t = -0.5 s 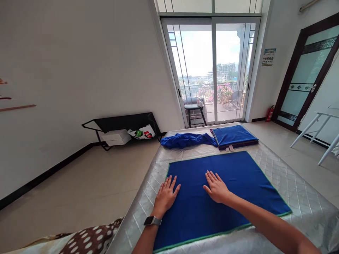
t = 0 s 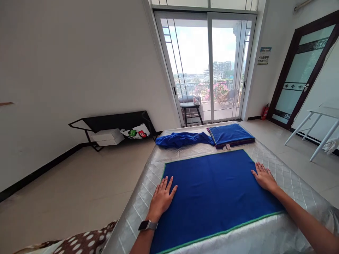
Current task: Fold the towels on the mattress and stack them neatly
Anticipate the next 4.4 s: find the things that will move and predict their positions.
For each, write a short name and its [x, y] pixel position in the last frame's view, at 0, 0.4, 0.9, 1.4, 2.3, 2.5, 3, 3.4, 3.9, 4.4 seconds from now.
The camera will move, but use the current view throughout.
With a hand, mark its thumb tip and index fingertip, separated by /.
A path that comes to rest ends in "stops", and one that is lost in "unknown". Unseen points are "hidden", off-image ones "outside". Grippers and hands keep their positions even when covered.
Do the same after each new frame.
left hand: [175, 187]/[172, 177] [175, 187]/[171, 177] [175, 187]/[172, 177] [211, 186]/[209, 175] [170, 182]/[168, 176] [174, 170]/[171, 164] stops
right hand: [251, 169]/[253, 161] [215, 181]/[216, 170] [244, 180]/[245, 173] [229, 176]/[227, 165] [229, 167]/[231, 160] [230, 165]/[233, 158] [227, 157]/[228, 151] [192, 171]/[194, 162] [238, 153]/[240, 148] [203, 169]/[204, 161]

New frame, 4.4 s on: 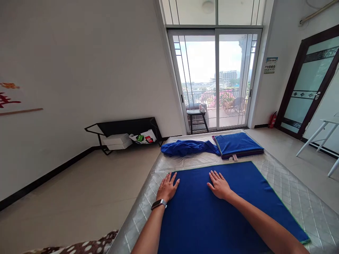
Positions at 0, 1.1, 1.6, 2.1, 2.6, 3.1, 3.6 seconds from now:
left hand: [178, 180]/[175, 172] [178, 179]/[175, 172] [178, 179]/[175, 172] [177, 180]/[175, 172] [176, 178]/[174, 173] [269, 217]/[267, 207] [305, 241]/[298, 235]
right hand: [208, 182]/[209, 172] [224, 191]/[225, 179] [250, 177]/[250, 168] [238, 169]/[237, 162] [246, 164]/[245, 159] [249, 160]/[245, 158] [249, 161]/[246, 160]

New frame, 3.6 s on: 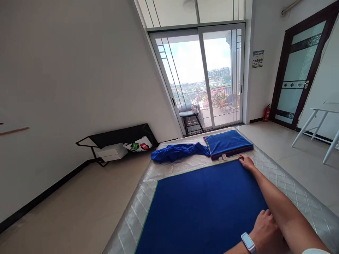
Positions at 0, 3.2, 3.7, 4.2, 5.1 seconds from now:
blue towel with green trim: [210, 209] [177, 221] [172, 221] [161, 233] [168, 158]
right hand: [239, 158]/[237, 158] outside outside [219, 251]/[205, 246] [205, 141]/[205, 135]

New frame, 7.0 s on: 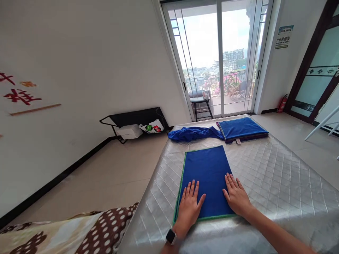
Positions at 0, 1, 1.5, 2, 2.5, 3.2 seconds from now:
left hand: [208, 194]/[204, 180] [213, 170]/[208, 162] [194, 172]/[186, 166] [211, 162]/[206, 155] [198, 154]/[194, 150] [194, 154]/[189, 150]
right hand: [222, 188]/[223, 175] [220, 169]/[221, 160] [215, 157]/[217, 150] [215, 153]/[218, 146] stops

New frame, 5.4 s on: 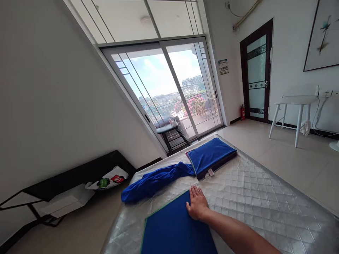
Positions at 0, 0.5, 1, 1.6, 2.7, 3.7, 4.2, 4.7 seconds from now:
right hand: [186, 201]/[190, 187] [187, 201]/[190, 187] [188, 199]/[191, 186] [187, 199]/[191, 186] [187, 198]/[190, 185] [188, 199]/[189, 187] [191, 220]/[194, 202] [192, 220]/[195, 202]

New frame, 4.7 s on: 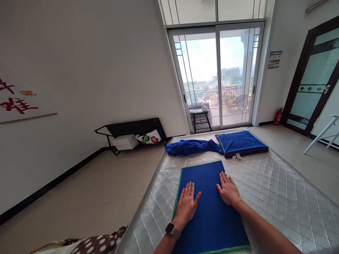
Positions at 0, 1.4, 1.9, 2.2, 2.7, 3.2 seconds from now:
left hand: [200, 194]/[194, 184] [188, 222]/[179, 205] [204, 223]/[198, 205] [186, 235]/[177, 216] [218, 195]/[213, 184] [188, 196]/[182, 185]
right hand: [216, 183]/[219, 173] [219, 217]/[223, 198] [220, 221]/[224, 200] [219, 218]/[223, 200] [217, 192]/[219, 180] [215, 189]/[218, 178]

